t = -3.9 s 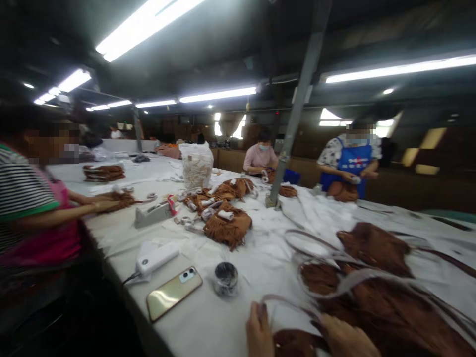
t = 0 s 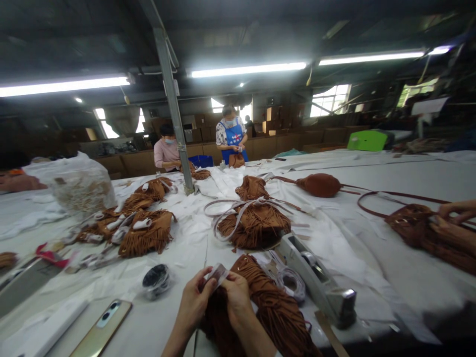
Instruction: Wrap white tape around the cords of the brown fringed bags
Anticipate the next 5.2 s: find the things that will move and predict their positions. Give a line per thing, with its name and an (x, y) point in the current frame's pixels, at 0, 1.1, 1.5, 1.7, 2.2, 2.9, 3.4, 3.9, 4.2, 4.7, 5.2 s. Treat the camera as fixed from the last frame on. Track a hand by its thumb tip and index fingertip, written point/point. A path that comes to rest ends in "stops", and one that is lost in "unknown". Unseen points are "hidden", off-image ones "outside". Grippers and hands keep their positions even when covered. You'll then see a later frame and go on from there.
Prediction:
paper-wrapped bag strap: (217, 275) (212, 273) (207, 273) (209, 274) (214, 279) (213, 270) (213, 276) (219, 278) (216, 278) (212, 280) (222, 276)
brown fringed bag: (257, 310) (254, 310) (252, 307) (247, 308) (247, 307) (246, 310) (251, 310) (252, 313) (253, 313) (247, 312) (239, 304)
left hand: (215, 277)/(212, 268) (211, 278)/(212, 282) (202, 270)/(207, 267) (207, 269)/(215, 269) (214, 275)/(221, 281) (211, 268)/(218, 278) (210, 265)/(220, 276) (216, 266)/(226, 283) (213, 271)/(222, 273) (224, 277)/(229, 289) (214, 260)/(213, 258)
right hand: (214, 273)/(213, 274) (217, 270)/(225, 264) (218, 266)/(222, 263) (216, 274)/(212, 257) (215, 278)/(208, 272) (216, 280)/(214, 257) (220, 284)/(215, 264) (222, 270)/(216, 271) (222, 263)/(217, 264) (210, 275)/(210, 282) (209, 287)/(218, 276)

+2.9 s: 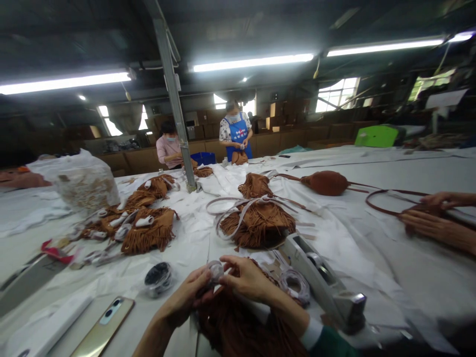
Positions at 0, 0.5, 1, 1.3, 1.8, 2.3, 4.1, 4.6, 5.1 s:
paper-wrapped bag strap: (215, 272) (215, 278) (221, 280) (218, 280) (214, 282) (224, 278) hidden (218, 267) (223, 273)
brown fringed bag: (249, 315) (254, 316) (255, 319) (256, 319) (250, 317) (243, 310) (261, 277) (266, 287) (268, 309)
left hand: (213, 270)/(219, 279) (212, 266)/(222, 278) (218, 267)/(228, 285) (215, 273)/(224, 274) (227, 279)/(231, 292) (216, 261)/(214, 259) unknown
right hand: (218, 282)/(215, 258) (222, 287)/(217, 265) (224, 272)/(218, 273) (224, 265)/(219, 265) (211, 277)/(212, 283) (211, 290)/(220, 278) (234, 250)/(234, 243) (216, 265)/(213, 258) (219, 266)/(219, 262)

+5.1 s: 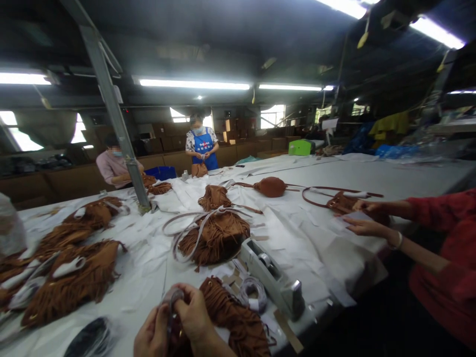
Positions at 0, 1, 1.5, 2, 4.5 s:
paper-wrapped bag strap: (173, 301) hidden hidden (181, 317) (184, 307)
left hand: (169, 307)/(172, 313) (176, 317)/(178, 315) (181, 312)/(182, 311) (179, 312)/(180, 315) (180, 298)/(180, 313)
right hand: (167, 295)/(169, 289) (170, 297)/(175, 309) (183, 290)/(180, 299) (201, 268)/(197, 278) (191, 306)/(186, 299)

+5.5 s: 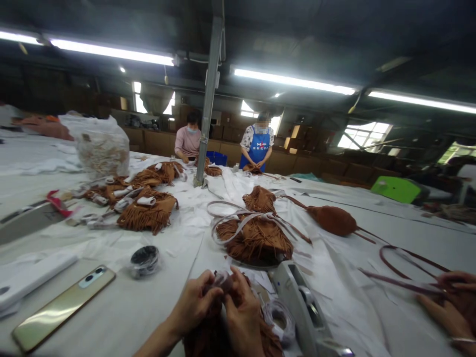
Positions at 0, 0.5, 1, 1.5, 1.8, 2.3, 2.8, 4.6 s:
paper-wrapped bag strap: (221, 285) (220, 284) (223, 288) (222, 293) (221, 292) (217, 288) (213, 285) (222, 264)
brown fringed bag: (227, 335) (227, 331) (222, 334) (226, 332) (222, 332) (218, 333) (213, 333) (200, 302)
left hand: (220, 287)/(215, 291) (221, 297)/(222, 299) (226, 299)/(221, 295) (227, 302)/(218, 297) (232, 305)/(216, 298) (227, 313)/(222, 313) (216, 281)/(219, 283) (217, 263)/(220, 267)
right hand: (225, 292)/(230, 267) (224, 283)/(217, 281) (232, 275)/(224, 284) (232, 280)/(226, 293) (230, 287)/(225, 297) (221, 295)/(218, 306) (225, 295)/(220, 268) unknown

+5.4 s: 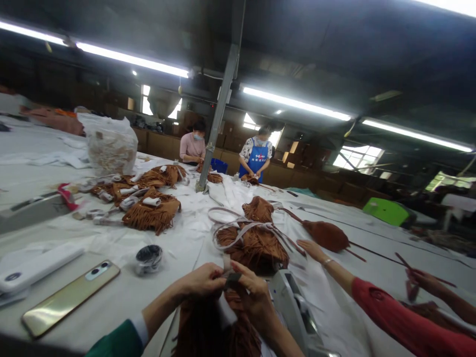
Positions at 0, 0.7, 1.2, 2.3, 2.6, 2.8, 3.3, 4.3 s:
paper-wrapped bag strap: (229, 280) (227, 294) (222, 290) (227, 289) (228, 292) (232, 297) (240, 303) (232, 298)
brown fringed bag: (217, 326) (220, 334) (217, 335) (217, 336) (220, 338) (221, 340) (222, 344) (228, 340)
white tape strip: (227, 265) (231, 268) (228, 271) (228, 270) (233, 284) (237, 293) (244, 299) (241, 286)
left hand: (231, 284)/(220, 289) (235, 283)/(226, 299) (227, 284)/(225, 303) (231, 278)/(230, 292) (230, 299)/(231, 305) (230, 307)/(232, 312) (234, 313)/(237, 318) (237, 281)/(233, 295)
right hand: (234, 282)/(225, 277) (237, 286)/(234, 272) (237, 288)/(229, 272) (237, 294)/(226, 274) (241, 291)/(236, 271) (243, 290)/(235, 266) (249, 298)/(233, 289) (248, 301)/(240, 284)

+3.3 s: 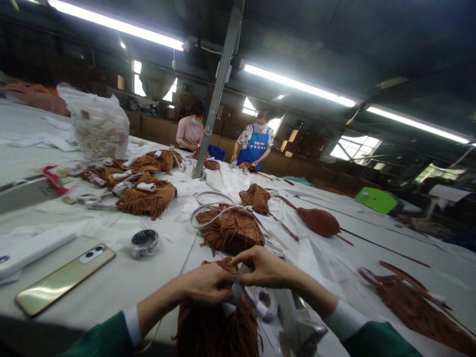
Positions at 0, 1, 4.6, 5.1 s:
paper-wrapped bag strap: (236, 285) (228, 280) (237, 280) (228, 273)
brown fringed bag: (218, 321) (223, 318) (247, 322) (237, 310)
white tape strip: (239, 281) (237, 269) (241, 280) (234, 271)
left hand: (230, 294)/(233, 298) (233, 265)/(229, 277) (243, 274)/(237, 278) (237, 257)/(230, 269)
right hand: (245, 280)/(229, 272) (243, 282)/(236, 267) (240, 287)/(239, 274) (233, 280)/(232, 262)

